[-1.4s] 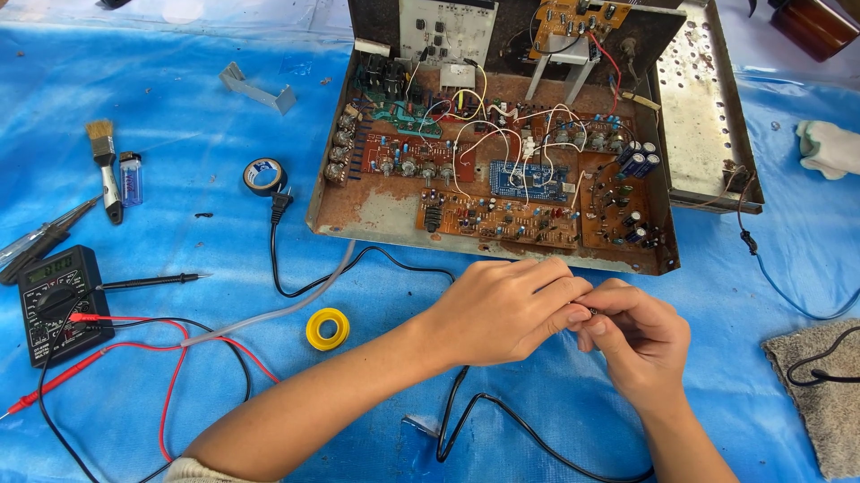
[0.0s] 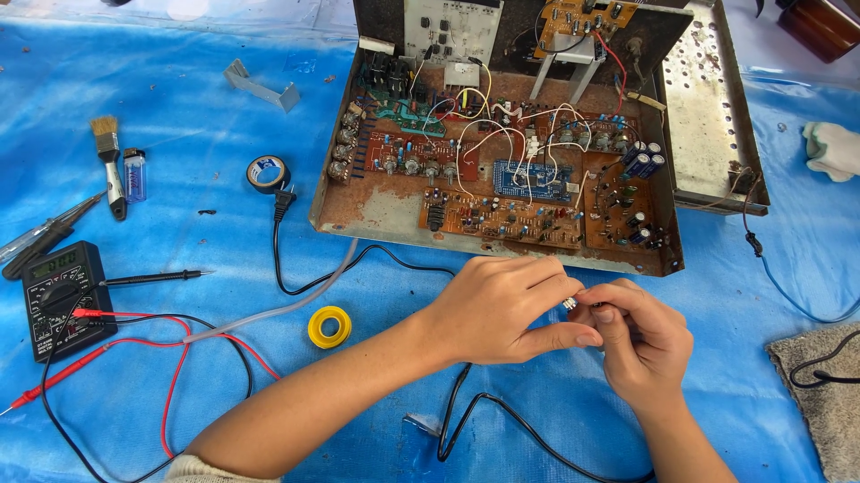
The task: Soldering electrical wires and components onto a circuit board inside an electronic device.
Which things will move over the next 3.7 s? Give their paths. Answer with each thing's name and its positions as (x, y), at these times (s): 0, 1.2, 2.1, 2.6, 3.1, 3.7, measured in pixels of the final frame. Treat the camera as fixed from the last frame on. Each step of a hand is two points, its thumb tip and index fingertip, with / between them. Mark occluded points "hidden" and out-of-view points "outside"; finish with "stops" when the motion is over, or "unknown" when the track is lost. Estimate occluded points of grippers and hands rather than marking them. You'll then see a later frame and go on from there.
left hand: (592, 341)/(567, 303) (593, 344)/(561, 307) (593, 334)/(568, 302) (588, 325)/(574, 291) (596, 338)/(609, 305) (570, 289)/(554, 282)
right hand: (602, 308)/(582, 298) (601, 305)/(581, 303) (587, 318)/(590, 309) (597, 307)/(587, 305) (618, 315)/(589, 331) (654, 305)/(625, 345)

